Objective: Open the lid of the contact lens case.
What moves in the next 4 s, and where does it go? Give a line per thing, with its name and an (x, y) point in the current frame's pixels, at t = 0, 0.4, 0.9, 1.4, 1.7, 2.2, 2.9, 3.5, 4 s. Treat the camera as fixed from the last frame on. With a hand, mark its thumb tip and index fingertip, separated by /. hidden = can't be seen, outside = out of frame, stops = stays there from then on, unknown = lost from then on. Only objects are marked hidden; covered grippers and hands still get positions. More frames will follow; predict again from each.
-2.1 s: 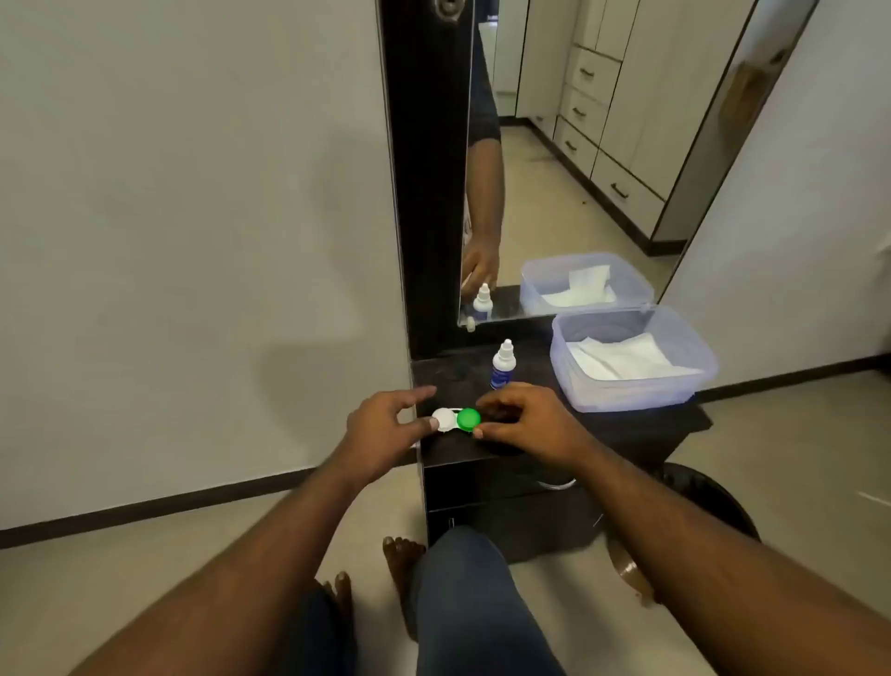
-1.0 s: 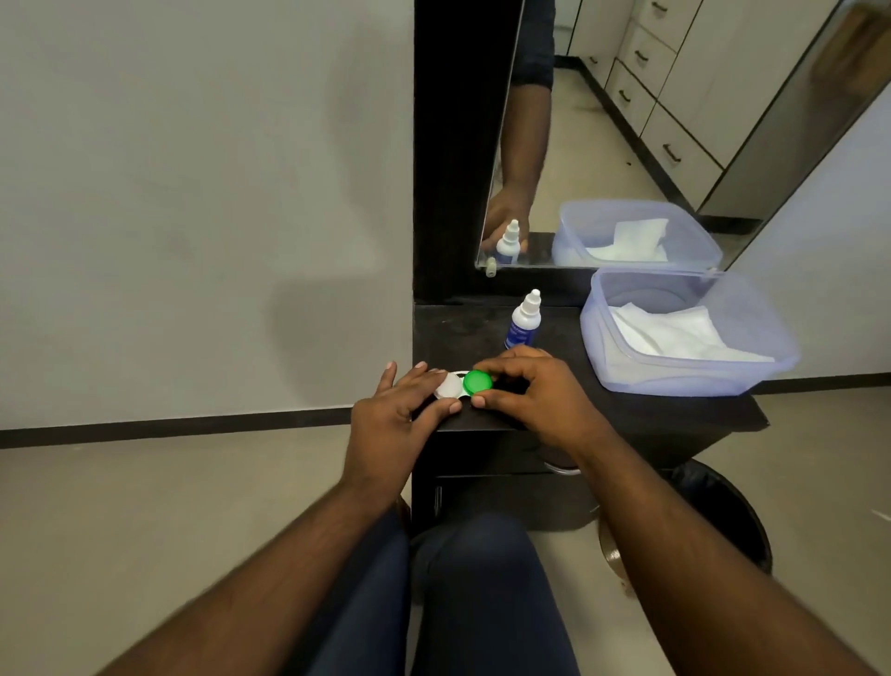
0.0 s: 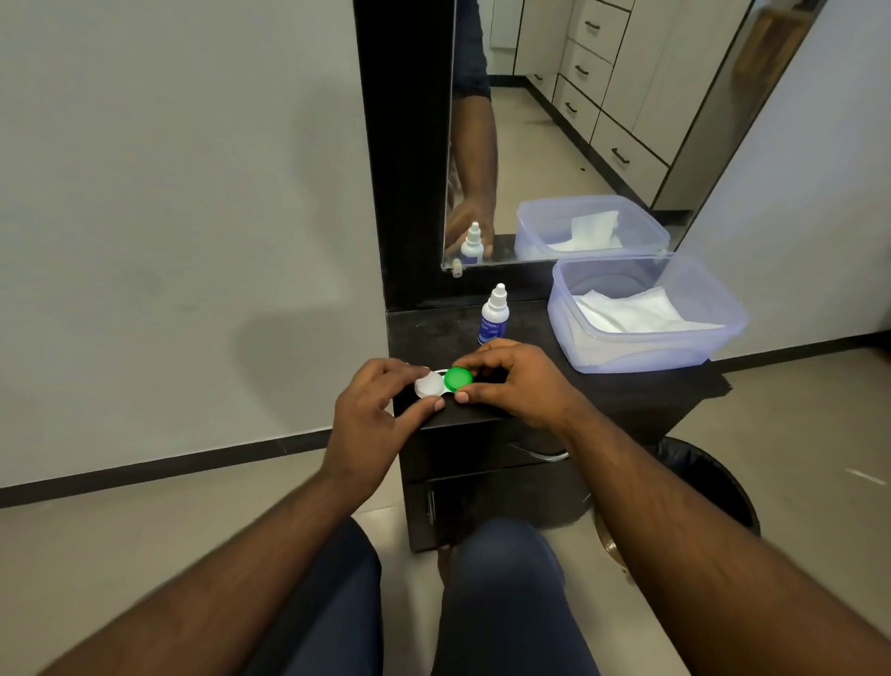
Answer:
clear round lid: (429, 385) (428, 384) (429, 375) (427, 343) (422, 342) stops
left hand: (438, 400)/(427, 367) (434, 404)/(421, 377) (441, 384)/(437, 359) (429, 322)/(425, 329) (416, 330)/(409, 318) (446, 400)/(437, 368) stops

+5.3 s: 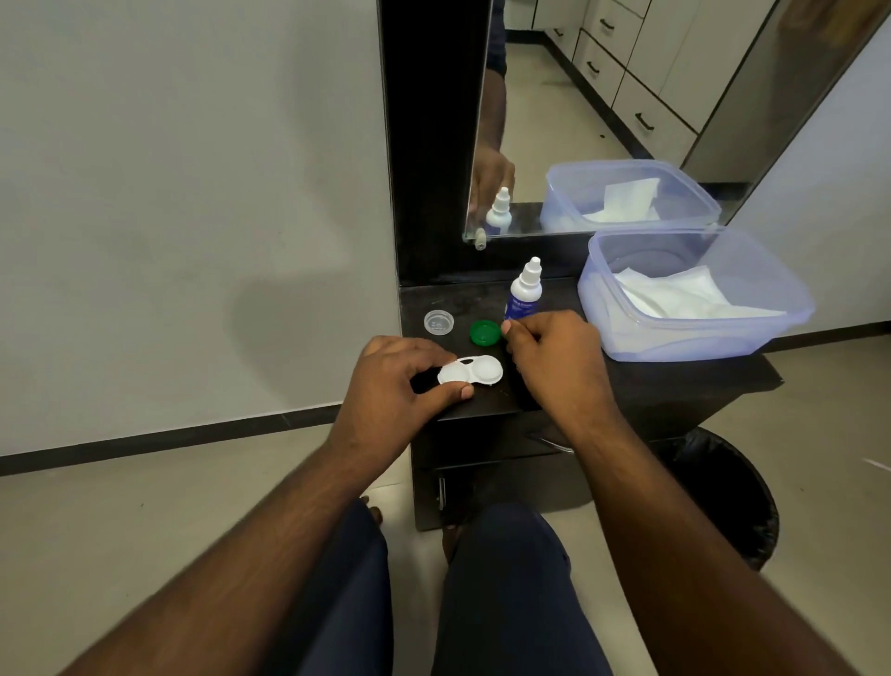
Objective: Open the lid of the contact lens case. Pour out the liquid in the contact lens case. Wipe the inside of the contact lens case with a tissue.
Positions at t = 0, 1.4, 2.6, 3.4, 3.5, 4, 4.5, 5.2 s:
white contact lens case: (471, 371) outside hidden (816, 419) (842, 402) (608, 354) (497, 367) (500, 373)
left hand: (475, 385)/(460, 355) (798, 393)/(773, 394) (721, 398)/(743, 398) (742, 394)/(757, 396) (768, 393)/(763, 396) (510, 391)/(497, 354) (467, 400)/(455, 345) (495, 389)/(479, 337)
right hand: (506, 320)/(513, 353) outside (818, 436)/(803, 427) (819, 428)/(812, 399) (841, 421)/(853, 386) (605, 383)/(623, 334) (500, 386)/(501, 340) (628, 297)/(617, 267)

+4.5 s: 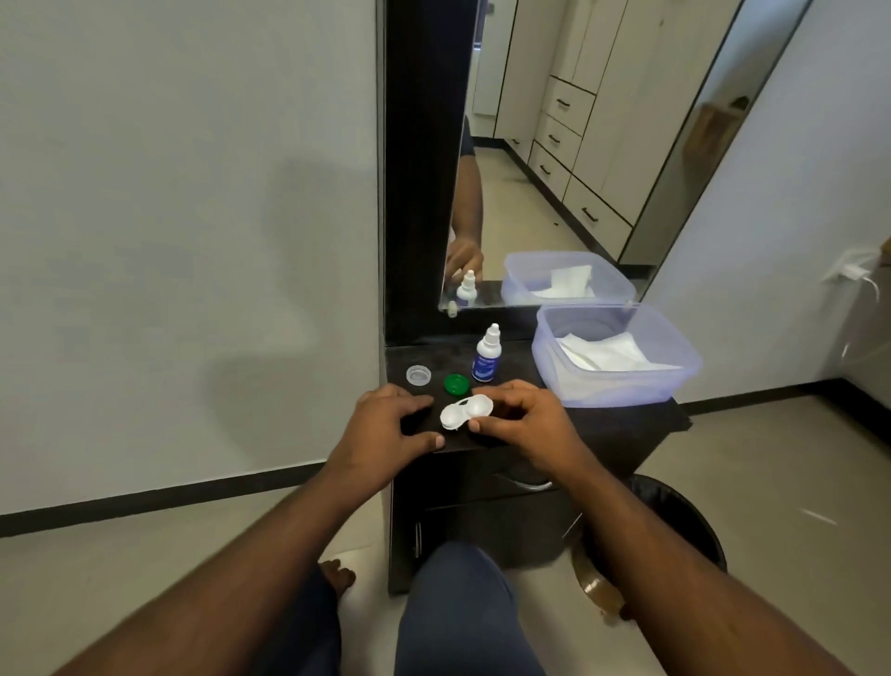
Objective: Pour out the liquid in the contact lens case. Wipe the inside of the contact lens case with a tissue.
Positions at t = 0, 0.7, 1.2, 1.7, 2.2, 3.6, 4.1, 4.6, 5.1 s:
white contact lens case: (466, 411) (469, 417) (477, 416) (477, 416) (476, 418) (471, 436) (478, 403) (474, 412) (470, 414)
white tissue: (607, 351) (607, 351) (593, 352) (632, 319) (577, 406) (483, 452) (515, 438) (513, 446) (509, 462)
left hand: (442, 440)/(432, 394) (465, 430)/(451, 388) (479, 425)/(465, 390) (479, 429)/(463, 393) (469, 394)/(451, 414) (487, 394)/(484, 406) (475, 399)/(471, 399) (468, 408)/(468, 406) (465, 412)/(466, 408)
right hand: (469, 426)/(469, 389) (560, 354)/(552, 332) (579, 359)/(583, 339) (627, 301)/(626, 293) (569, 355)/(558, 360) (486, 421)/(496, 415) (525, 396)/(522, 396) (487, 415)/(483, 405) (502, 438)/(478, 417)

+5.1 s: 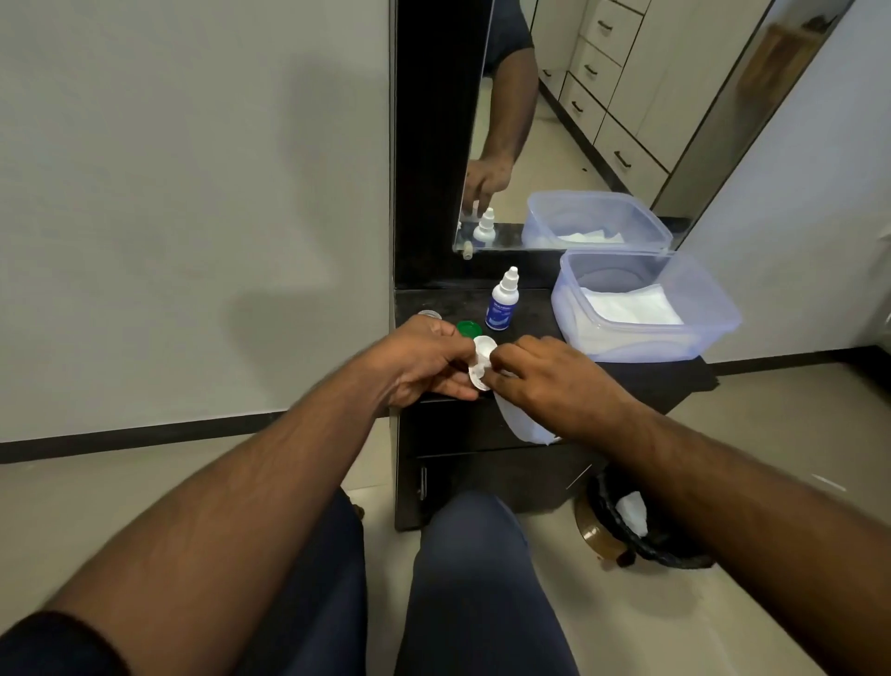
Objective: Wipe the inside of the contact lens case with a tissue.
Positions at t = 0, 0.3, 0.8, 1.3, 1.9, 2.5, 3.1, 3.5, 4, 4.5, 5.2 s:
white tissue: (521, 414) (473, 439) (538, 410) (524, 405) (474, 423) (483, 416) (492, 411) (497, 407) (486, 430) (497, 420) (511, 407)
left hand: (476, 360)/(478, 356) (471, 367)/(468, 364) (474, 350)/(471, 346) (483, 357)/(475, 356) (469, 357)/(458, 354) (470, 354)/(458, 352) (474, 353)/(465, 350) (470, 357)/(456, 351) (468, 358)/(456, 352) (471, 360)/(463, 355) (476, 358)/(471, 342)
right hand: (514, 389)/(490, 366) (483, 393)/(474, 384) (522, 361)/(520, 347) (497, 379)/(487, 369) (475, 376)/(464, 373) (475, 366)/(469, 358) (498, 376)/(482, 364) (499, 361)/(485, 354) (471, 378)/(459, 369) (494, 396)/(484, 382) (489, 363)/(488, 349)

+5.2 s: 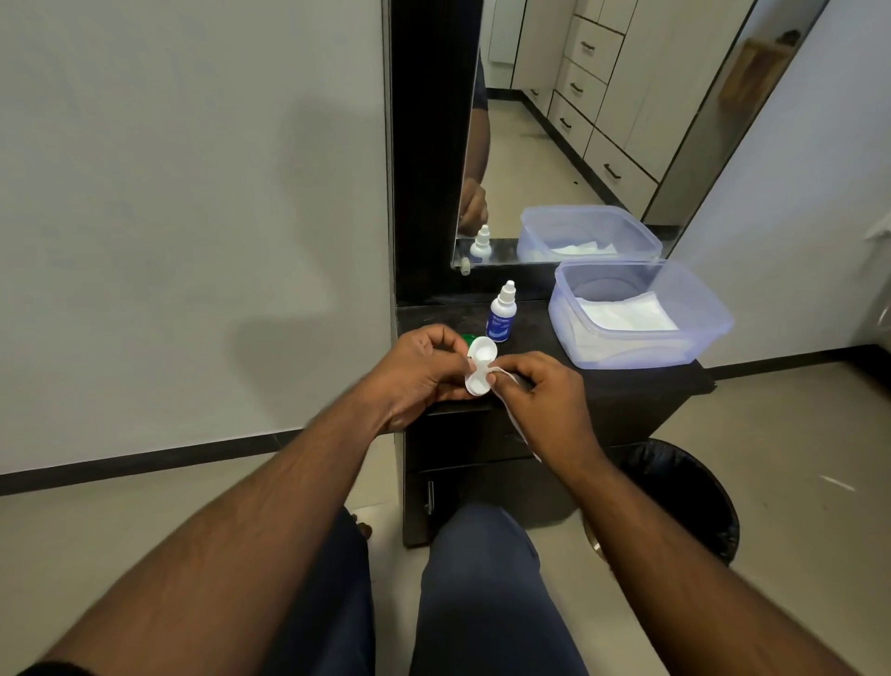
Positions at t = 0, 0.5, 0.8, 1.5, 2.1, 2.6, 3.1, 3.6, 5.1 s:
white tissue: (515, 415) (499, 434) (504, 425) (491, 415) (506, 421) (496, 415) (518, 423) (528, 413) (500, 425)
left hand: (479, 369)/(473, 354) (472, 368)/(467, 358) (472, 370)/(466, 359) (472, 368)/(463, 355) (473, 371)/(467, 308) (478, 375)/(473, 337) (473, 365)/(476, 329) (467, 366)/(486, 343) (473, 371)/(485, 337)
right hand: (491, 373)/(490, 360) (490, 371)/(489, 374) (488, 367)/(487, 366) (482, 371)/(483, 376) (479, 370)/(485, 372) (492, 361)/(491, 357) (488, 380)/(489, 376) (500, 378)/(487, 364) (489, 401)/(491, 392)

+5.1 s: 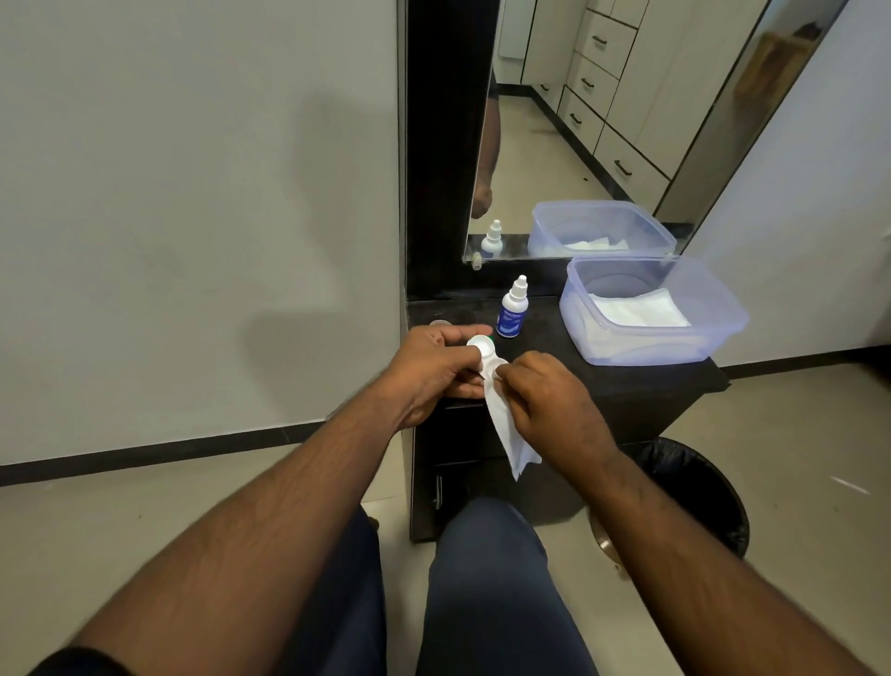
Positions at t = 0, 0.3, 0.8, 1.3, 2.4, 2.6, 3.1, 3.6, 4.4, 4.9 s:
white contact lens case: (486, 358) (488, 358) (485, 347) (488, 349) (497, 370) (498, 364) (493, 359) (489, 355) (490, 360) (492, 375)
white tissue: (510, 420) (501, 421) (472, 406) (563, 389) (534, 417) (532, 413) (543, 398) (511, 420) (525, 358) (541, 398)
left hand: (483, 366)/(495, 332) (486, 370)/(492, 340) (481, 362)/(474, 340) (475, 359)/(485, 332) (488, 370)/(500, 354) (485, 369)/(496, 347) (481, 362)/(491, 345) (479, 363)/(483, 339) (476, 359)/(487, 321) (483, 370)/(482, 331)
right hand: (499, 396)/(501, 387) (492, 395)/(501, 386) (496, 347)/(489, 354) (550, 336)/(547, 328) (509, 380)/(519, 382) (516, 365)/(515, 356) (528, 373)/(519, 351) (502, 383)/(505, 380) (517, 327)/(520, 324) (505, 371)/(489, 354)

